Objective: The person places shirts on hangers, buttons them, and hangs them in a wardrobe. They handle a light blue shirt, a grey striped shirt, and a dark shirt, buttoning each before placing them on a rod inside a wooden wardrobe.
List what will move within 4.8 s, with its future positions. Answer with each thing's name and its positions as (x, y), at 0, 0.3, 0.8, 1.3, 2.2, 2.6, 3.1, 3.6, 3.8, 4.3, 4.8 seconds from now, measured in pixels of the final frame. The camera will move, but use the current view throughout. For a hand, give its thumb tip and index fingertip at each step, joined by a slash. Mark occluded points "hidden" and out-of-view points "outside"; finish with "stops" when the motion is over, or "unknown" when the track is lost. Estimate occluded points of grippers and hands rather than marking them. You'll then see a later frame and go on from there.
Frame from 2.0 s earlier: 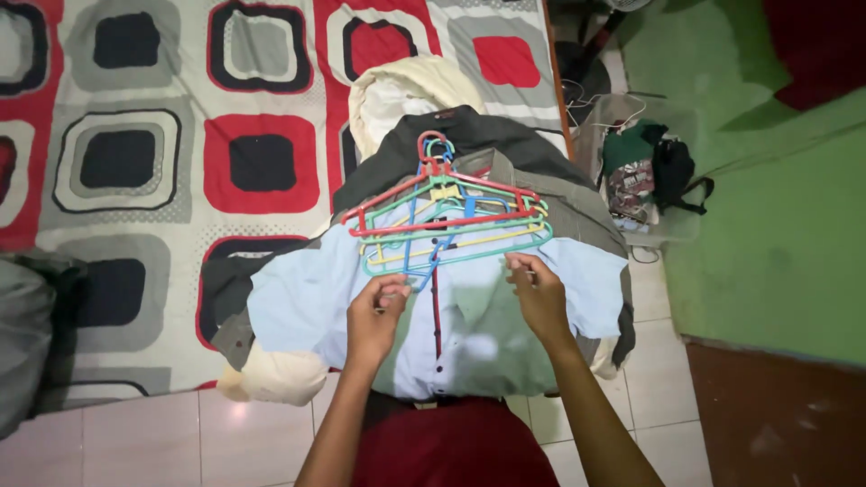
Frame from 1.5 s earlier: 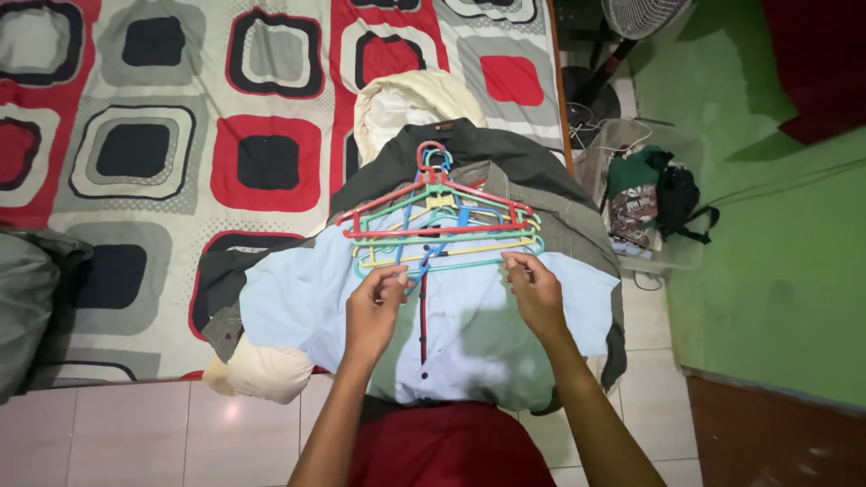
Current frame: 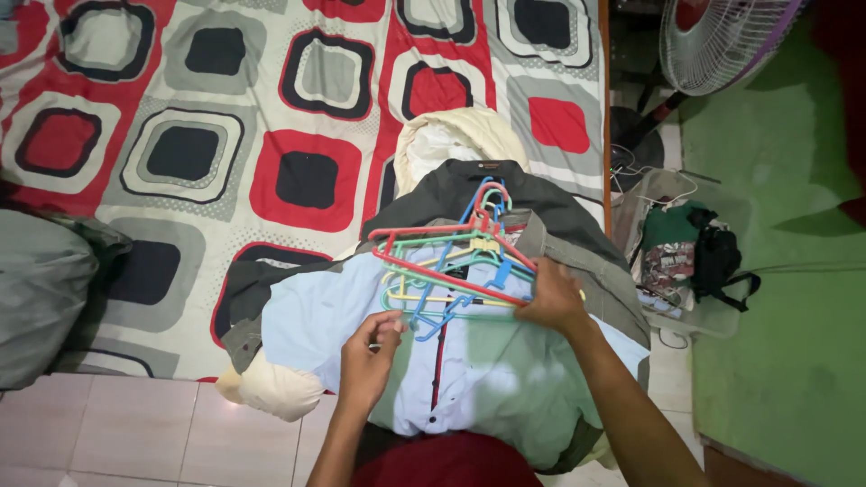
red plastic hanger: (468, 243) (478, 246) (455, 235) (311, 199) (288, 203) (264, 189) (395, 219) (480, 247) (501, 258) (530, 265) (561, 281)
bunch of green, yellow and blue hangers: (460, 275) (466, 280) (443, 275) (292, 235) (273, 219) stops
left hand: (395, 329)/(402, 315) (414, 326)/(412, 312) (383, 310)/(375, 312) (224, 289)/(215, 272) (175, 264)/(188, 259) (194, 267)/(205, 258) (270, 296)/(279, 288) (363, 303)/(370, 292) (399, 294)/(401, 288) (411, 293)/(445, 273) (426, 286)/(431, 285)
right hand: (518, 314)/(530, 266) (520, 328)/(538, 279) (485, 332)/(514, 285) (334, 278)/(365, 240) (313, 247)/(323, 199) (279, 249)/(302, 205) (374, 313)/(419, 283) (454, 362)/(512, 334) (479, 371)/(537, 339) (517, 366)/(572, 336) (564, 388)/(616, 356)

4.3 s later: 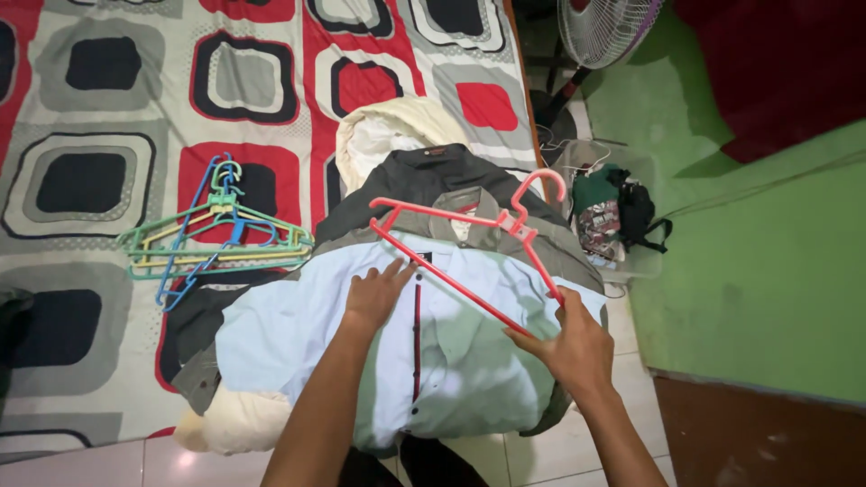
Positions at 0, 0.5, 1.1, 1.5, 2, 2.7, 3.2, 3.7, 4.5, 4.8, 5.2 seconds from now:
red plastic hanger: (501, 238) (531, 248) (463, 283) (421, 279) (414, 277) (391, 288) (377, 292) (387, 306) (228, 436) outside outside
light blue short-sleeved shirt: (419, 341) (420, 342) (421, 365) (426, 363) (426, 356) (429, 370) (424, 369) (430, 388) outside outside outside
left hand: (385, 291)/(414, 265) (397, 282)/(402, 280) (403, 345)/(415, 327) (391, 335)/(382, 280) (414, 305)/(401, 270) (375, 294)/(382, 281) (367, 304)/(373, 293) (382, 320)/(375, 315) outside outside unknown
right hand: (510, 335)/(553, 296) (555, 345)/(594, 306) (524, 357)/(533, 298) (469, 344)/(477, 294) (465, 334)/(468, 287) (419, 348)/(464, 320) (499, 307)/(493, 311) (493, 328)/(503, 342) (411, 401)/(404, 358) outside/(193, 480) outside

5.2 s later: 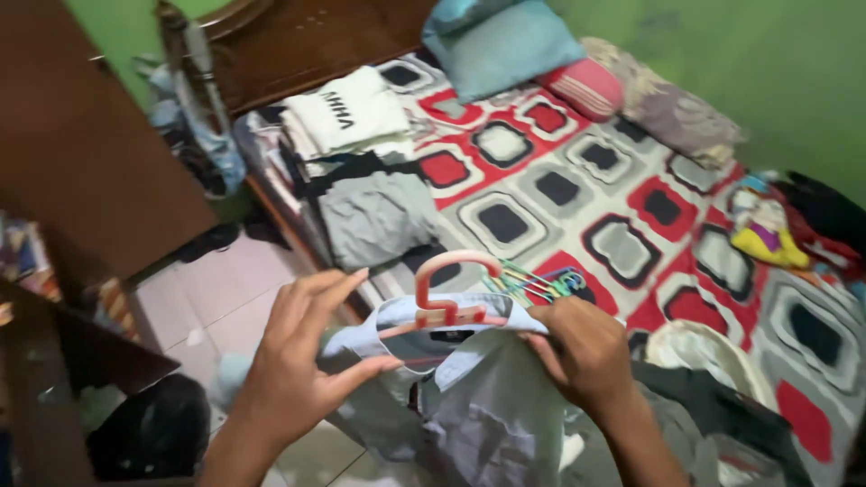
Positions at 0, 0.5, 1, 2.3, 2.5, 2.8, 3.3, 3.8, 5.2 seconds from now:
red plastic hanger: (449, 319) (373, 302) (455, 265) outside outside (761, 458) (700, 430) (693, 433) (693, 433)
light blue short-sleeved shirt: (453, 419) (345, 364) (400, 341) outside outside outside outside outside outside
left hand: (394, 365)/(365, 271) (281, 344)/(281, 302) (357, 277)/(358, 250) outside (810, 467)/(793, 434) (707, 419)/(707, 407) (665, 407)/(663, 398) (609, 484)/(599, 482) outside
right hand: (527, 329)/(532, 318) (429, 302)/(436, 295) (508, 284)/(513, 281) outside outside outside outside outside outside

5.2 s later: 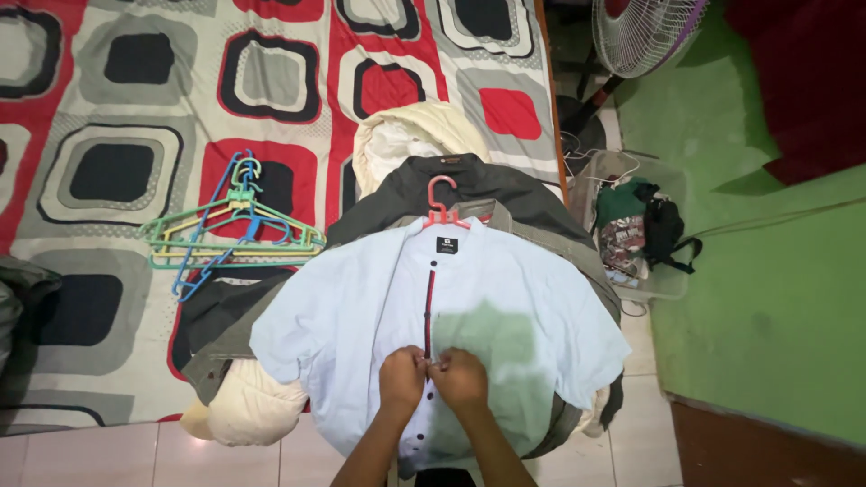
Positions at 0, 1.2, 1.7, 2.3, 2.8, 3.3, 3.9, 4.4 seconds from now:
left hand: (421, 361)/(425, 358) (420, 361)/(431, 366) (434, 356)/(431, 361) (427, 356)/(429, 358) (422, 361)/(431, 364) (426, 335)/(431, 321) (427, 317)/(431, 305) (429, 313)/(429, 315)
right hand: (431, 366)/(441, 371) (440, 370)/(441, 357) (438, 363)/(439, 355) (440, 359)/(436, 359) (443, 358)/(439, 357) (458, 318)/(454, 316) (446, 312)/(445, 322) (444, 314)/(445, 323)

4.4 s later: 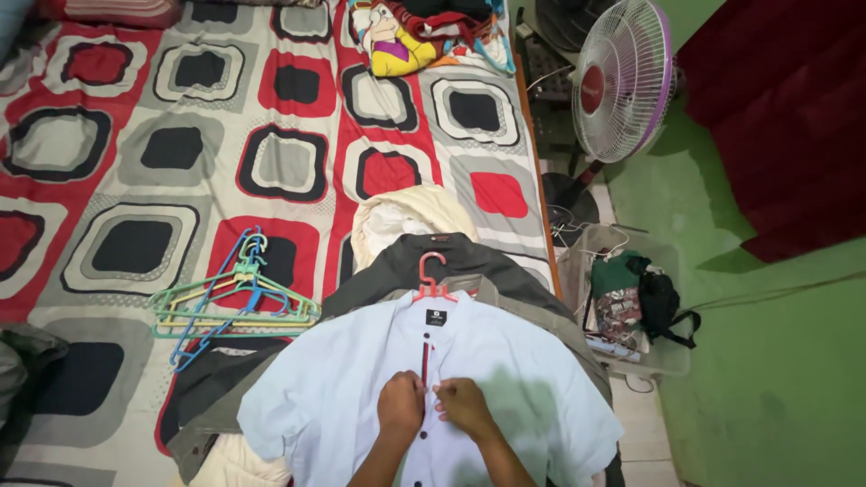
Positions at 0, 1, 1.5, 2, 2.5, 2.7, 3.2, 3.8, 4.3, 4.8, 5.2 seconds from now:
light blue short-sleeved shirt: (429, 403) (429, 401) (430, 405) (429, 404) (428, 402) (429, 404) (430, 404) (432, 402) (433, 400) (432, 387) (432, 384)
left hand: (420, 386)/(420, 388) (418, 382)/(424, 381) (423, 385)/(424, 379) (425, 387)/(425, 379) (422, 387)/(425, 382) (432, 388)/(423, 384) (415, 386)/(421, 382) (420, 389)/(423, 375) (426, 390)/(441, 377) (418, 336)/(429, 325) (420, 341)/(425, 334)
right hand: (435, 387)/(435, 397) (434, 390)/(435, 386) (434, 394)/(434, 388) (435, 392)/(431, 387) (428, 393)/(434, 386) (429, 400)/(434, 390) (430, 393)/(431, 388) (435, 393)/(436, 390) (438, 354)/(450, 344) (446, 347)/(454, 341) (448, 342)/(452, 342)

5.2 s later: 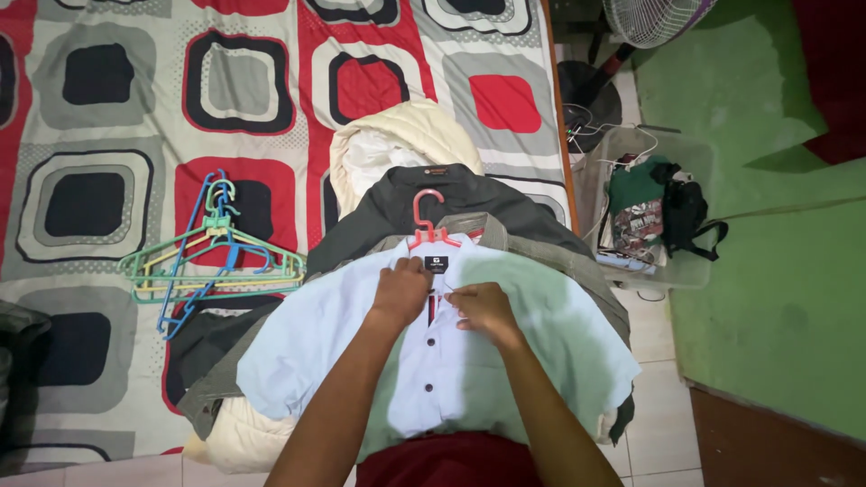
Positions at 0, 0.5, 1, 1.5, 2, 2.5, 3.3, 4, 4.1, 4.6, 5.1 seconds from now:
left hand: (420, 290)/(424, 281) (418, 299)/(421, 291) (422, 291)/(426, 289) (420, 275)/(420, 278) (420, 280)/(428, 285) (427, 292)/(435, 294) (427, 297)/(437, 299) (433, 296)/(436, 292) (440, 296)/(438, 292) (444, 293)/(446, 288) (448, 301)/(449, 302)
right hand: (448, 299)/(454, 295) (442, 314)/(450, 312) (444, 306)/(448, 300) (447, 298)/(449, 292) (435, 296)/(441, 292) (436, 292)/(442, 296) (438, 302)/(442, 300) (438, 306)/(444, 300) (438, 305)/(444, 297) (452, 300)/(453, 298) (451, 300)/(453, 306)

